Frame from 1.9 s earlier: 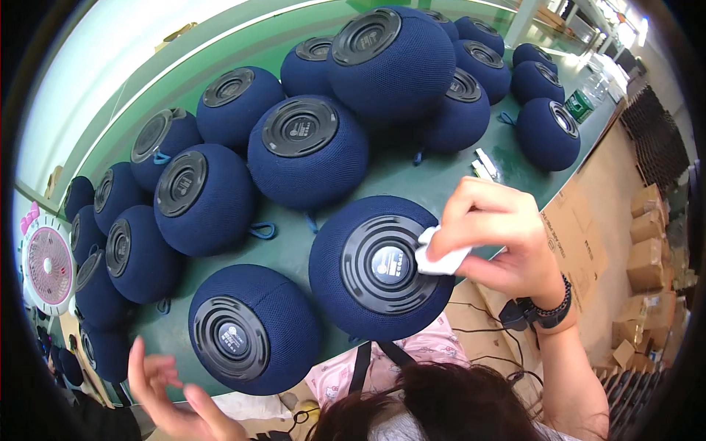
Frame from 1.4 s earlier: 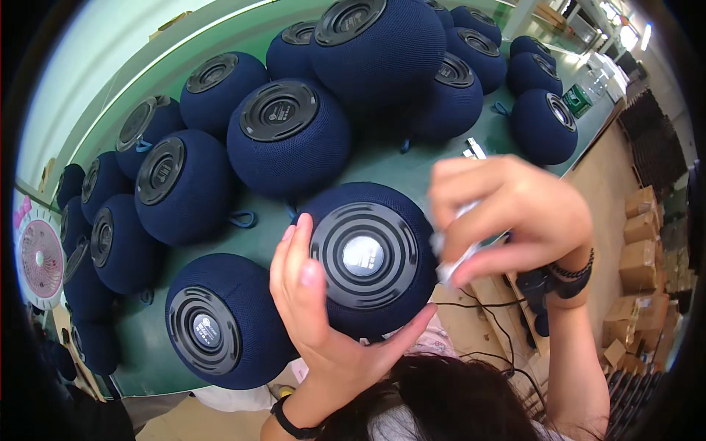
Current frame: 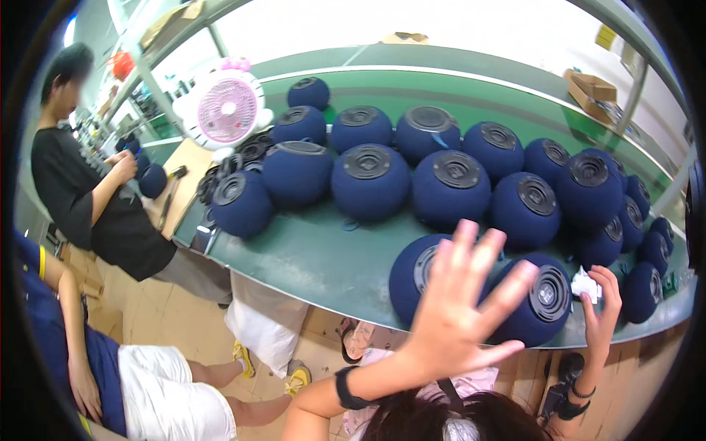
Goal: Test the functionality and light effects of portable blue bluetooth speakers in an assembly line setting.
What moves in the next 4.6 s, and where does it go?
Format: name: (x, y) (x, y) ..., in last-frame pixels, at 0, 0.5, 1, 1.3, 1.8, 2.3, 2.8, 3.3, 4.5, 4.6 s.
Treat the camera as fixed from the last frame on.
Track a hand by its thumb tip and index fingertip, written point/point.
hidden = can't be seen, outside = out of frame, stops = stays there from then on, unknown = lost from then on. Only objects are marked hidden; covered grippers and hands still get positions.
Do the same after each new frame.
blue round speaker: (528, 300) (533, 294) (566, 267) (572, 265) (540, 292) (533, 301) (569, 284) (571, 277) (547, 287) (546, 285)
blue round speaker: (428, 280) (446, 279) (461, 263) (463, 263) (438, 282) (438, 283) (441, 292) (488, 285) (448, 283) (449, 282)
left hand: (509, 343)/(523, 272) (455, 333)/(397, 248) (478, 314)/(408, 235) (478, 312)/(404, 239) (434, 337)/(389, 244) (427, 349)/(383, 232) (429, 347)/(423, 239) (473, 341)/(522, 240) (452, 332)/(434, 228) (453, 332)/(434, 226)
right hand: (583, 302)/(592, 278) (583, 289)/(577, 256) (605, 253)/(594, 249) (605, 253)/(595, 246) (591, 300)/(581, 271) (524, 361)/(578, 265) (541, 346)/(570, 271) (540, 337)/(556, 264) (511, 351)/(569, 270) (510, 346)/(572, 272)

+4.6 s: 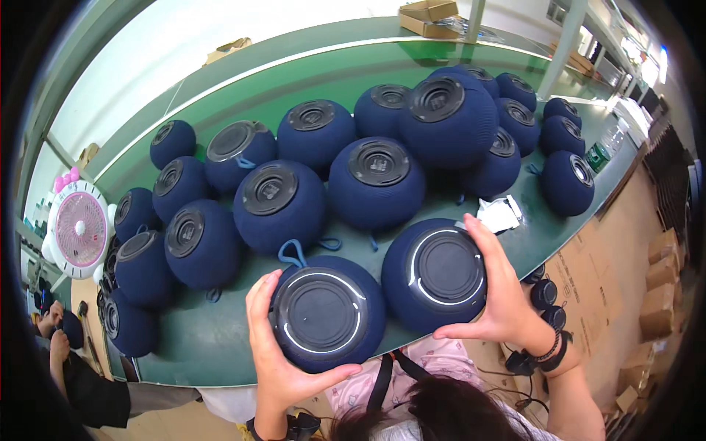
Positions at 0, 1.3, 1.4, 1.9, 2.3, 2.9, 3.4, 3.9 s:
blue round speaker: (435, 276) (444, 290) (441, 288) (443, 285) (433, 277) (429, 269) stops
blue round speaker: (173, 146) (179, 121) (170, 89) (211, 163) (202, 158) stops
left hand: (360, 362)/(268, 274) (194, 110)/(173, 97) (180, 84)/(169, 57) (212, 206)/(215, 113) (183, 203)/(147, 89) (195, 389)/(136, 285) (290, 430)/(197, 348) (351, 357)/(246, 305)
right hand: (437, 335)/(468, 227) (496, 287)/(508, 284) (497, 291)/(505, 282) (500, 292)/(505, 282) (489, 279)/(500, 267) (483, 286)/(486, 265) (482, 294)/(492, 259) (437, 324)/(483, 249)

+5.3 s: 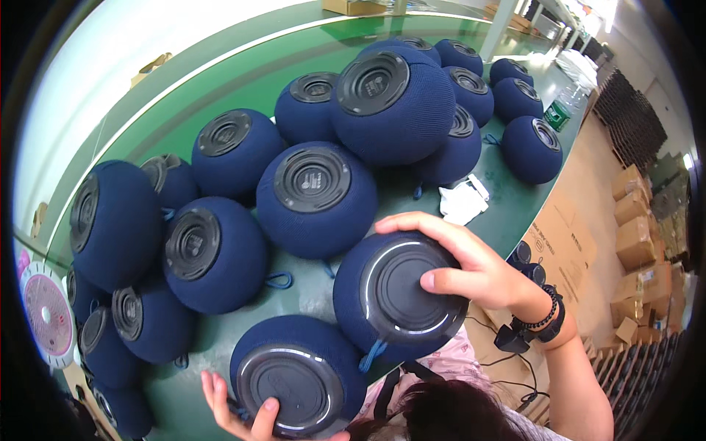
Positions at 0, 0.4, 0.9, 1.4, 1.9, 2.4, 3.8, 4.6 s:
left hand: (348, 430)/(270, 395) (344, 435)/(271, 398) outside/(255, 396) (358, 422)/(283, 396) (357, 419)/(302, 391) (358, 427)/(288, 386) (357, 438)/(237, 420) (340, 438)/(249, 382)
right hand: (419, 283)/(389, 228) (413, 284)/(392, 232) (421, 281)/(389, 228) (433, 285)/(388, 222) (426, 284)/(389, 223) (421, 286)/(385, 230) (482, 237)/(481, 214) (464, 238)/(471, 225)

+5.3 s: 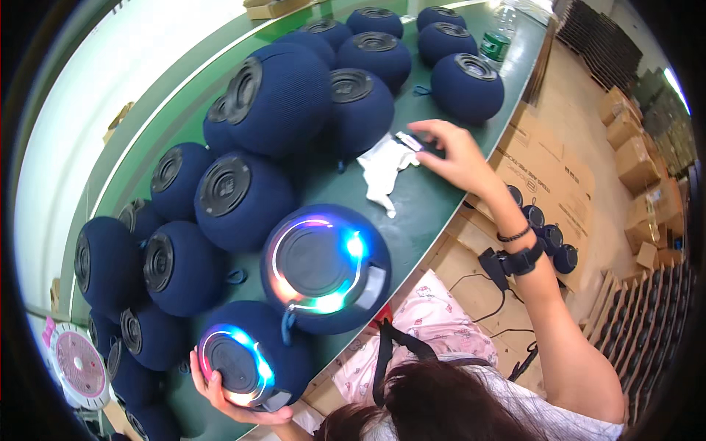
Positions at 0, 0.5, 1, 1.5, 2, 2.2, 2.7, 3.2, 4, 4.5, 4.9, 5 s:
blue round speaker: (325, 269) (325, 269) (325, 269) (325, 269) (325, 269) (325, 269) (325, 269) (358, 277) (366, 265) (372, 274) (341, 241) (340, 240)
white wiping cloth: (383, 168) (383, 168) (383, 168) (415, 152) stops
green USB stick: (409, 141) hidden hidden hidden (467, 320) (460, 338) (434, 307) (429, 258) (386, 246) (413, 269) (397, 250) (391, 253)
purple USB stick: hidden hidden hidden hidden (477, 306) hidden hidden hidden hidden hidden (471, 274) (467, 291)
left hand: (296, 410)/(207, 368) (283, 406)/(201, 368) (288, 409)/(204, 365) outside (454, 322)/(430, 329) (441, 333)/(422, 347) (394, 325)/(339, 307) (388, 314)/(323, 241) (402, 296)/(343, 231) (429, 305)/(383, 253) (405, 271)/(375, 243) (404, 282)/(375, 255)
right hand: (422, 152)/(413, 126) (408, 155)/(407, 127) (421, 138)/(428, 122) (427, 131)/(424, 121) (438, 354)/(418, 256) (437, 363)/(410, 289) (432, 314)/(439, 297) (441, 255)/(419, 250) (422, 262)/(404, 241) (435, 295)/(444, 255) (494, 295)/(479, 216) (542, 263)/(476, 233)

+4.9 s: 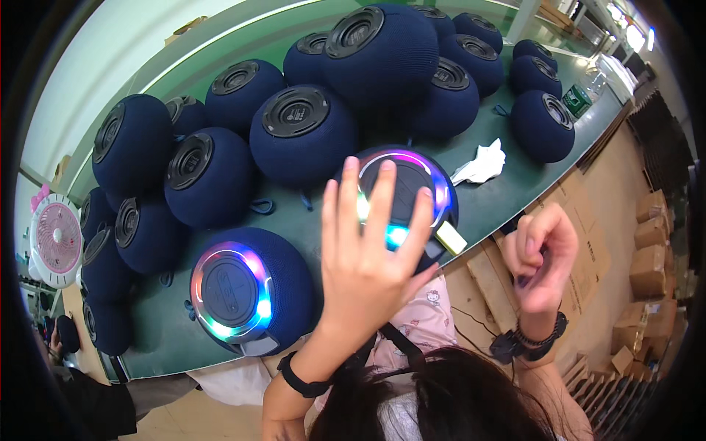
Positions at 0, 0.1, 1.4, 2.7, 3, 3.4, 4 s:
blue round speaker: (397, 209) (397, 208) (381, 211) stops
purple USB stick: (522, 282) (512, 297) (305, 352) (275, 327) (266, 343) (264, 360) (264, 360)
left hand: (448, 262)/(428, 225) (443, 272)/(424, 236) (306, 340)/(206, 273) (291, 331)/(220, 264) (289, 343)/(218, 274) (294, 355)/(234, 297) (298, 361)/(226, 303)
right hand: (536, 307)/(534, 237) (582, 293)/(527, 251) (320, 346)/(304, 338) (314, 354)/(274, 316) (301, 350)/(268, 324) (399, 316)/(435, 241) (436, 274)/(405, 198)

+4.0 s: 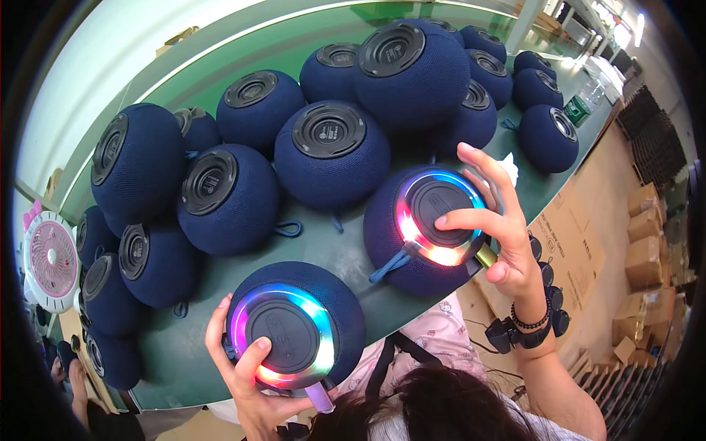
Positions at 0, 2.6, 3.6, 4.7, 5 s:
left hand: (338, 386)/(265, 338) (349, 393)/(298, 332) (353, 391)/(302, 332) stops
right hand: (492, 291)/(449, 220) (538, 204)/(465, 188) (518, 229)/(455, 204) (513, 226)/(459, 200) (510, 226)/(458, 201)

